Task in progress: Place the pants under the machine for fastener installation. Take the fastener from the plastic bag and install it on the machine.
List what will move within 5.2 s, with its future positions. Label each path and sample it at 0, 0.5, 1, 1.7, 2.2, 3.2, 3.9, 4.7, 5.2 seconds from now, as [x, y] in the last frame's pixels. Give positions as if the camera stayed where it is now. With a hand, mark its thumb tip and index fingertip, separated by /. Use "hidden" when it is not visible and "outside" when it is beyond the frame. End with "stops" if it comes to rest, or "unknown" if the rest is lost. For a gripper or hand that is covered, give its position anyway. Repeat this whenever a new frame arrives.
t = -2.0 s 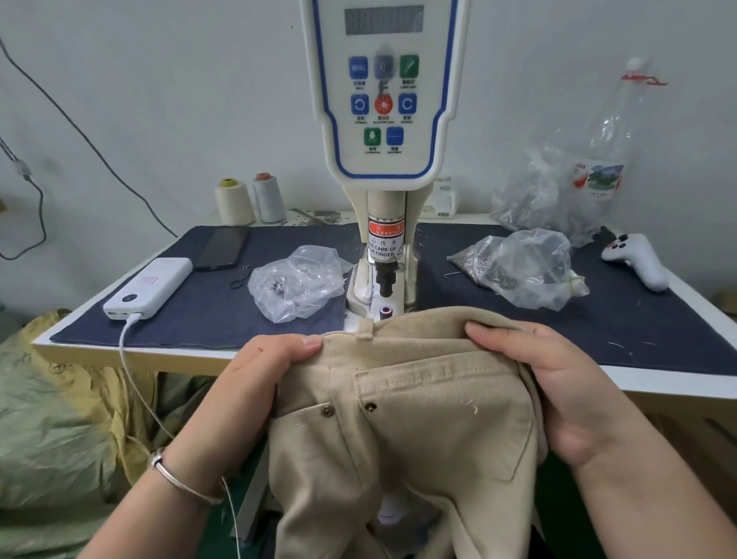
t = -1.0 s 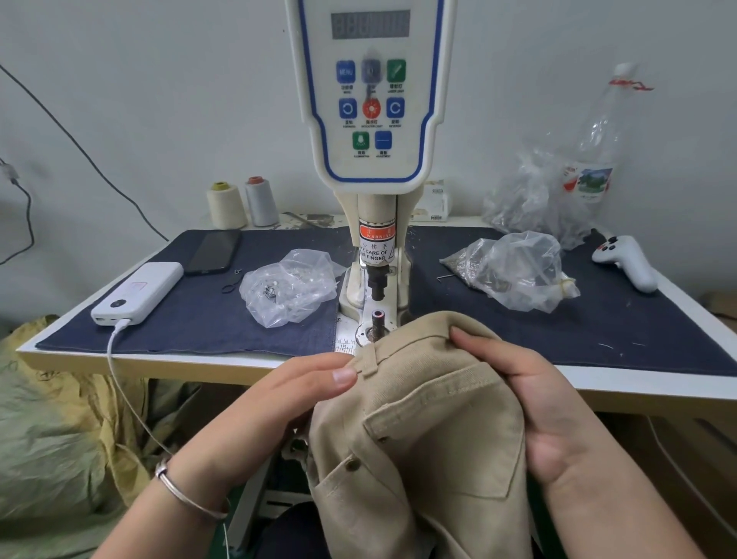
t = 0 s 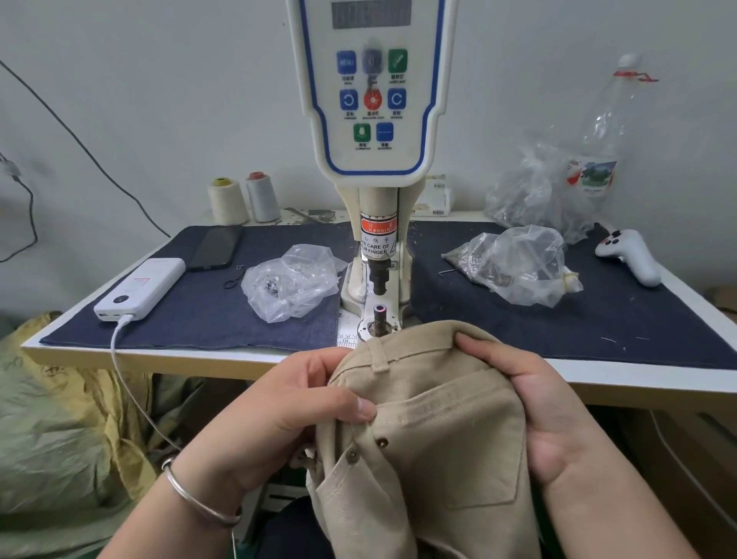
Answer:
beige pants: [424, 440] [423, 463] [429, 468] [427, 466] [415, 468] [380, 458] [366, 446] [370, 460] [370, 466]
left hand: [372, 419]/[397, 388] [419, 452]/[431, 394] [402, 429]/[417, 423] [413, 437]/[433, 434] [391, 440]/[427, 404] [392, 422]/[393, 442] [375, 413]/[370, 435] [375, 428]/[381, 441] [378, 438]/[385, 448]
right hand: [449, 347]/[419, 351] [392, 374]/[384, 374] [444, 394]/[434, 404] [526, 430]/[477, 399] [481, 441]/[454, 429] [568, 278]/[552, 271] [501, 285]/[505, 273] [521, 272]/[518, 277] [519, 275]/[516, 276]

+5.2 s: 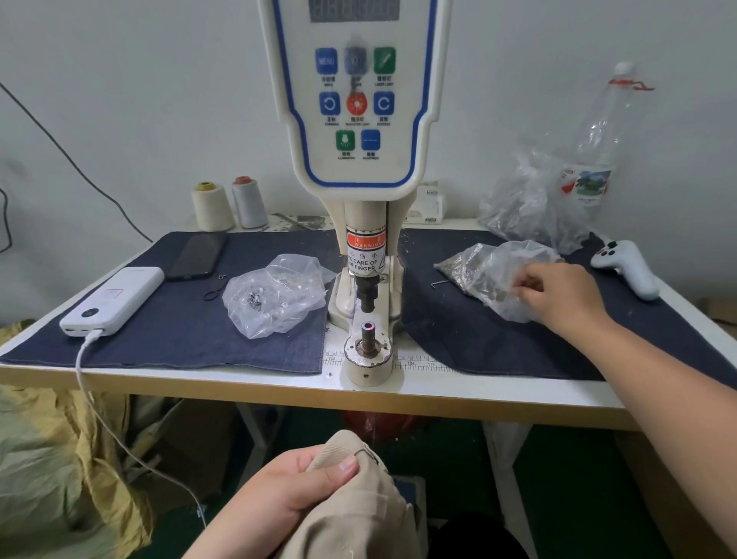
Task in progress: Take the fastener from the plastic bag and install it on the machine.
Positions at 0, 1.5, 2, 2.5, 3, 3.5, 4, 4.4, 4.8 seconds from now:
beige pants: [355, 507] [356, 515] [352, 516] [348, 519] [349, 520] [347, 519] [349, 517] [346, 516] [276, 498]
small metal rivet cap: hidden [432, 320] [386, 319] [370, 315] [368, 314] [368, 312] [368, 310] hidden hidden
left hand: [363, 478]/[372, 482] [363, 478]/[375, 488] [360, 480]/[373, 494] [368, 481]/[368, 496] [358, 483]/[368, 497] [357, 485]/[368, 495] [361, 477]/[369, 488] [359, 476]/[369, 492] [286, 416]/[308, 430]
right hand: [515, 289]/[511, 290] [435, 320]/[432, 316] [387, 318]/[389, 311] [371, 315]/[378, 305] [373, 314]/[377, 305] [374, 315]/[378, 308] [379, 315]/[384, 305] [396, 314]/[389, 305] [280, 361]/[276, 362]

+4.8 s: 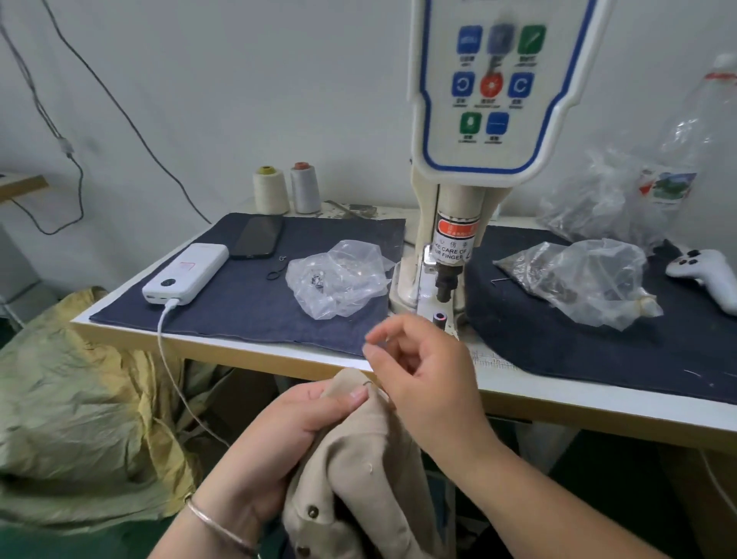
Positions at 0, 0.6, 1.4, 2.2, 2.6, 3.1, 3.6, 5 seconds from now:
beige pants: [359, 473] [303, 403] stops
left hand: [370, 395]/[385, 412] [287, 299]/[299, 316] [304, 312]/[309, 318] [304, 312]/[310, 317] [303, 314]/[308, 317] [304, 313]/[306, 319] [304, 314]/[307, 318] [309, 311]/[301, 322]
right hand: [366, 341]/[364, 342] [324, 288]/[316, 277] [323, 276]/[319, 271] [327, 282]/[334, 268] [328, 289]/[335, 269] [331, 283]/[338, 271] [331, 272]/[335, 263] [527, 338]/[519, 339]

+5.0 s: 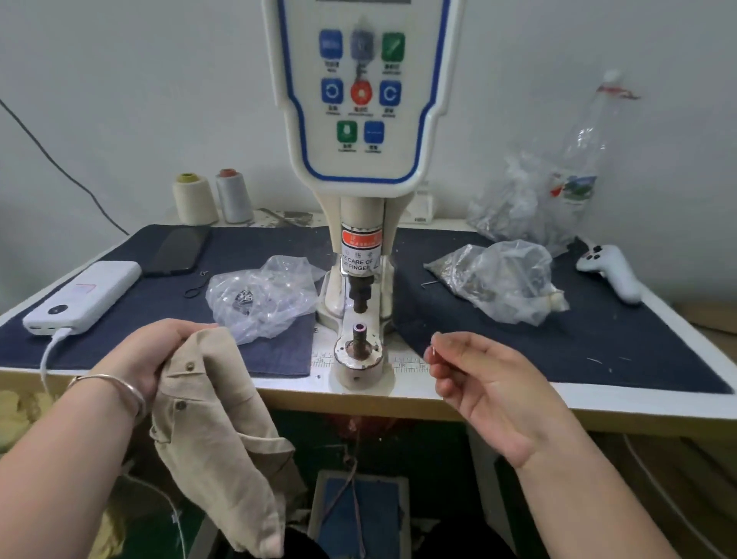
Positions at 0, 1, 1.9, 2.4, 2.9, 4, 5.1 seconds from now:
beige pants: [221, 438] [240, 428] [240, 430] [245, 427] [243, 426] [244, 428] [186, 458]
small metal rivet tack: [433, 349] [447, 336] [452, 335] [431, 310] [357, 323] [355, 322] [359, 331]
left hand: [227, 331]/[217, 343] [251, 318]/[252, 323] [254, 325]/[252, 328] [254, 322]/[253, 328] [253, 320]/[255, 323] [254, 321]/[256, 324] [210, 328]/[204, 335]
right hand: [434, 346]/[429, 347] [442, 336]/[445, 334] [449, 333]/[448, 330] [434, 307]/[432, 310] [364, 320]/[364, 322] [358, 321]/[360, 319] [470, 325]/[459, 375]

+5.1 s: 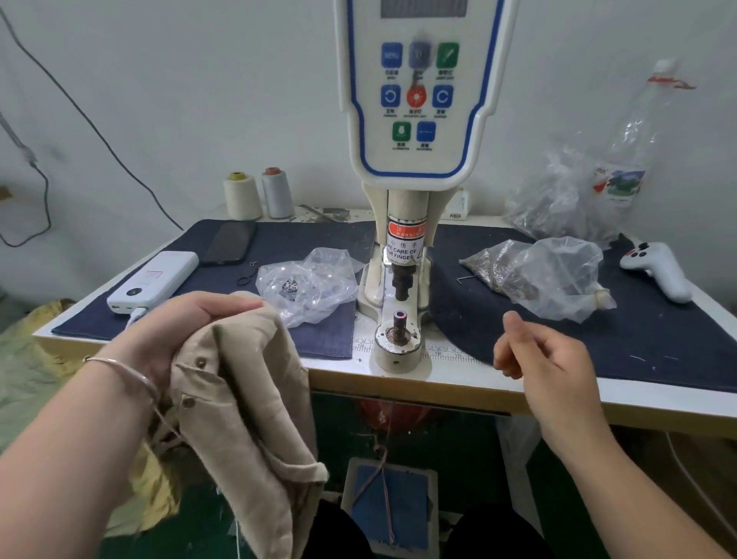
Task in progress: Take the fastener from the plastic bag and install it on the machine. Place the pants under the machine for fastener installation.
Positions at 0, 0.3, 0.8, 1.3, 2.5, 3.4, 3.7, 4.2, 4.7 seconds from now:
beige pants: [248, 421] [233, 469] [387, 489] [422, 450] [415, 402] stops
left hand: [267, 309]/[262, 315] [299, 365]/[311, 376] [347, 491]/[377, 453] [377, 363]/[388, 368] [376, 296]/[346, 318] [363, 304]/[357, 331] [366, 311]/[358, 328] [356, 321]/[352, 331] [347, 320]/[337, 327]
right hand: [507, 313]/[495, 361] [384, 417]/[387, 334] [457, 432]/[410, 398] [452, 342]/[420, 366] [422, 292]/[428, 305] [431, 292]/[438, 333] [427, 295]/[451, 322] [428, 296]/[432, 330] [434, 301]/[443, 335]

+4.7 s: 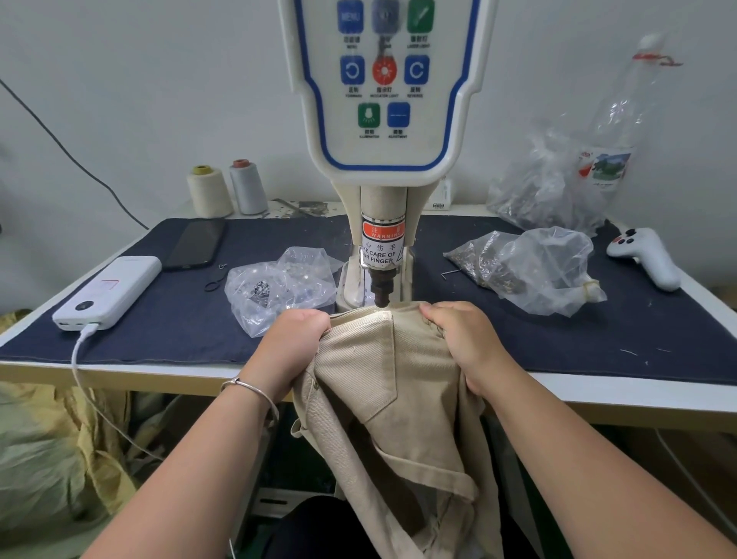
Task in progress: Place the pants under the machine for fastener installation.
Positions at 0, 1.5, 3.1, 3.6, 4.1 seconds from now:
beige pants: [397, 417] [401, 441] outside outside [427, 541]
small metal rivet cap: hidden [390, 367] [351, 531] [309, 502] [269, 473]
left hand: [325, 327]/[313, 337] [338, 371]/[329, 366] unknown
right hand: [418, 302]/[429, 339] [444, 305]/[438, 343] [629, 494]/[553, 423] [486, 476]/[407, 360] [591, 417]/[493, 367]

